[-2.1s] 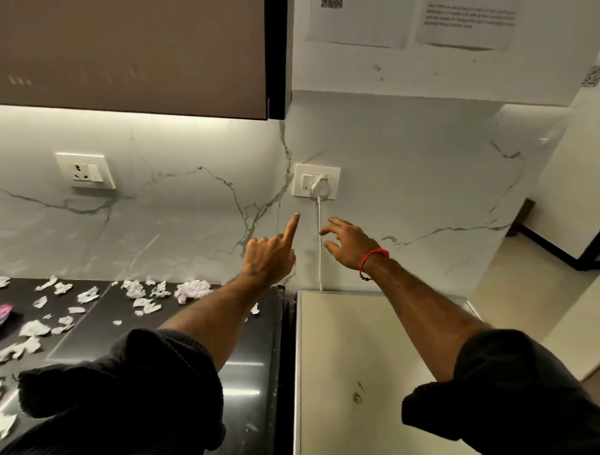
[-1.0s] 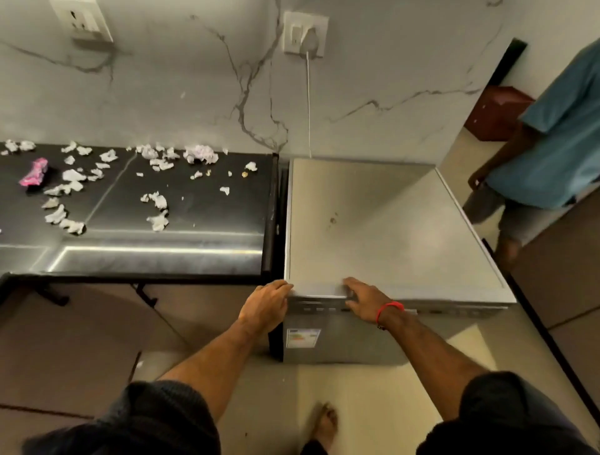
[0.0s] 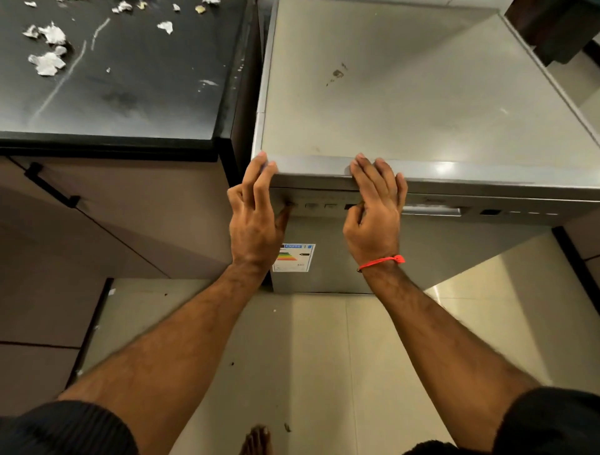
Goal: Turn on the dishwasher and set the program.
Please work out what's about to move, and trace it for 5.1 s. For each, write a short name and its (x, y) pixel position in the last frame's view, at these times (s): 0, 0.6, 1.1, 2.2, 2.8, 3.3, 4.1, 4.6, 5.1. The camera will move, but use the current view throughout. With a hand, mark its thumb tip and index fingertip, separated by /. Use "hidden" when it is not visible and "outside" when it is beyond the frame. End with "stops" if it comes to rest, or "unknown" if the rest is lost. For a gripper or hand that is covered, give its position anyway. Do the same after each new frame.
left hand: (288, 204)/(269, 163) (310, 211)/(268, 165) (286, 218)/(269, 167) (287, 220)/(267, 166) (471, 276)/(493, 221) (497, 279)/(512, 221) (338, 273)/(308, 227) (322, 254)/(303, 211) (284, 215)/(305, 163)
right hand: (362, 206)/(357, 162) (355, 241)/(350, 197) (317, 257)/(316, 208) (339, 263)/(350, 215) (492, 274)/(524, 231) (493, 259)/(506, 243) (345, 272)/(338, 246) (385, 243)/(372, 209) (405, 205)/(387, 162)

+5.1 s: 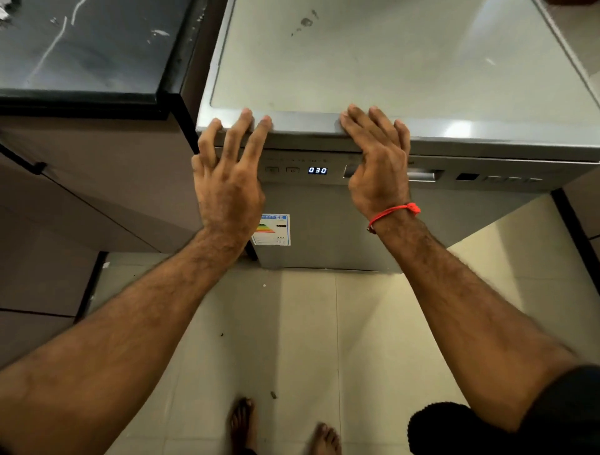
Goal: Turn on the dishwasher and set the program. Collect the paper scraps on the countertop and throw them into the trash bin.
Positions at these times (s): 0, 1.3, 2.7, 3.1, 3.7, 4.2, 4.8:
left hand: (238, 177)/(255, 118) outside/(27, 20) outside outside outside outside outside
right hand: (370, 166)/(350, 117) (120, 41)/(116, 26) outside outside outside outside outside

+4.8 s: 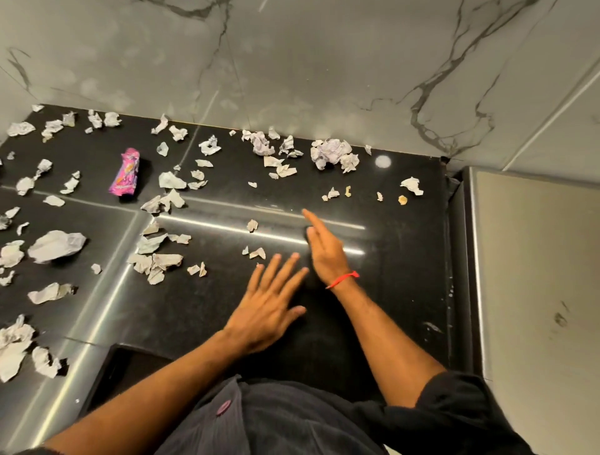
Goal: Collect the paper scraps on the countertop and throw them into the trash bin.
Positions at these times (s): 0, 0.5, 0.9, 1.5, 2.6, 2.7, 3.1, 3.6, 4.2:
large crumpled paper ball: (331, 152) (331, 152) (331, 152) (331, 152) (307, 179) (294, 186) (237, 207) (239, 200) (213, 210)
bunch of white paper scraps: (273, 152) (273, 152) (273, 152) (273, 152) (273, 152) (273, 152) (273, 152) (273, 190) (269, 174)
left hand: (302, 308)/(301, 269) (278, 274)/(265, 236) (264, 261)/(275, 222) (256, 228)/(252, 211) (307, 216)/(306, 193) (293, 220)/(291, 200) (249, 232)/(238, 219) (243, 215)/(235, 220) (214, 230)/(213, 225)
right hand: (310, 232)/(305, 214) (364, 244)/(356, 231) (375, 210)/(379, 195) (274, 212)/(272, 196) (340, 197)/(351, 164) (336, 187)/(340, 169) (326, 169)/(344, 151) (278, 215)/(284, 187) (258, 201)/(274, 170)

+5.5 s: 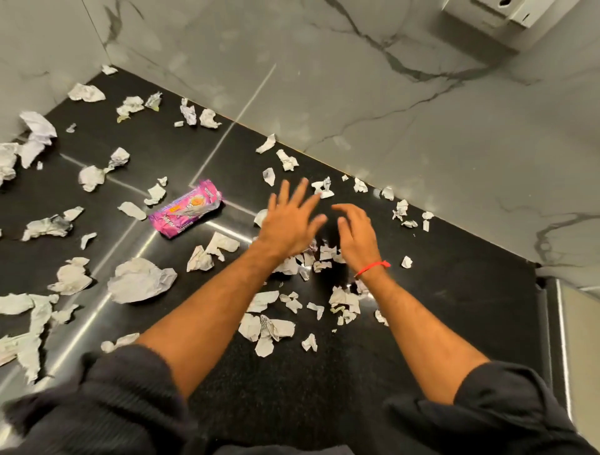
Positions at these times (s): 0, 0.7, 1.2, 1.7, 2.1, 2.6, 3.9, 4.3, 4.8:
bunch of white paper scraps: (321, 255) (293, 239) (326, 270) (323, 252) (354, 309) (336, 254) (235, 271) (228, 268) (186, 325)
left hand: (320, 224)/(312, 198) (292, 168)/(282, 145) (260, 227)/(261, 203) (323, 212)/(320, 197) (409, 237)/(408, 214) (339, 251)/(339, 230) (286, 364)/(286, 320) (171, 367)/(159, 324) outside
right hand: (338, 216)/(333, 205) (270, 250)/(274, 224) (342, 190)/(356, 173) (340, 240)/(335, 225) (420, 232)/(433, 216) (342, 252)/(351, 231) (309, 320)/(325, 286) (312, 271)/(334, 234) (219, 367)/(199, 349)

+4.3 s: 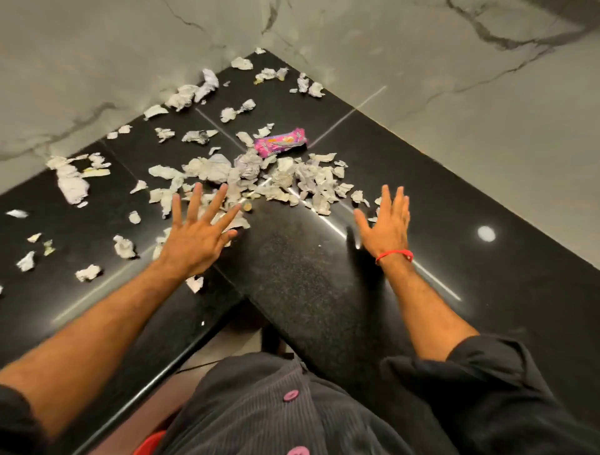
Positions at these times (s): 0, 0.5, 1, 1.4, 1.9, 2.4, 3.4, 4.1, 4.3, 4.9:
bunch of white paper scraps: (291, 183) (251, 204) (228, 203) (206, 204) (172, 209) (137, 224) (46, 232) (46, 232) (46, 232) (125, 185)
left hand: (233, 233)/(235, 206) (190, 322)/(196, 307) (151, 297)/(163, 280) (112, 318)/(115, 300) (46, 325)/(46, 301) (62, 306)/(33, 294) outside outside outside (39, 215)/(14, 208)
right hand: (356, 213)/(387, 189) (263, 250)/(254, 232) (190, 351)/(175, 328) (186, 273)/(184, 237) (108, 286)/(112, 257) (70, 292)/(83, 258) outside outside outside (88, 237)/(90, 209)

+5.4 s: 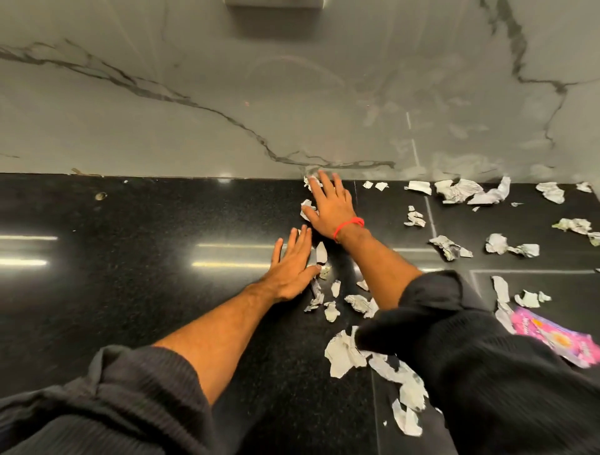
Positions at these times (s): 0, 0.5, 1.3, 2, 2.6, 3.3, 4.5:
bunch of white paper scraps: (375, 328) (425, 322) (419, 328) (431, 330) (407, 329) (402, 325) (405, 331)
long crumpled white paper scrap: (309, 209) (314, 246) (324, 286) stops
crumpled white paper scrap: (457, 190) (457, 190) (457, 190) (457, 190) (454, 189) (399, 223) hidden
twisted white paper scrap: (492, 193) (492, 193) (492, 193) (492, 193) (492, 193) (435, 194) (385, 266)
left hand: (316, 265)/(307, 228) (316, 261)/(306, 225) (337, 246)/(323, 218) (393, 212)/(382, 189) (401, 259)/(395, 234) (398, 256)/(394, 234) (338, 246)/(326, 216)
right hand: (306, 208)/(312, 182) (318, 247)/(313, 223) (386, 251)/(394, 227) (396, 260)/(396, 240) (432, 202)/(449, 186) (414, 206)/(413, 205) (406, 296)/(410, 275)

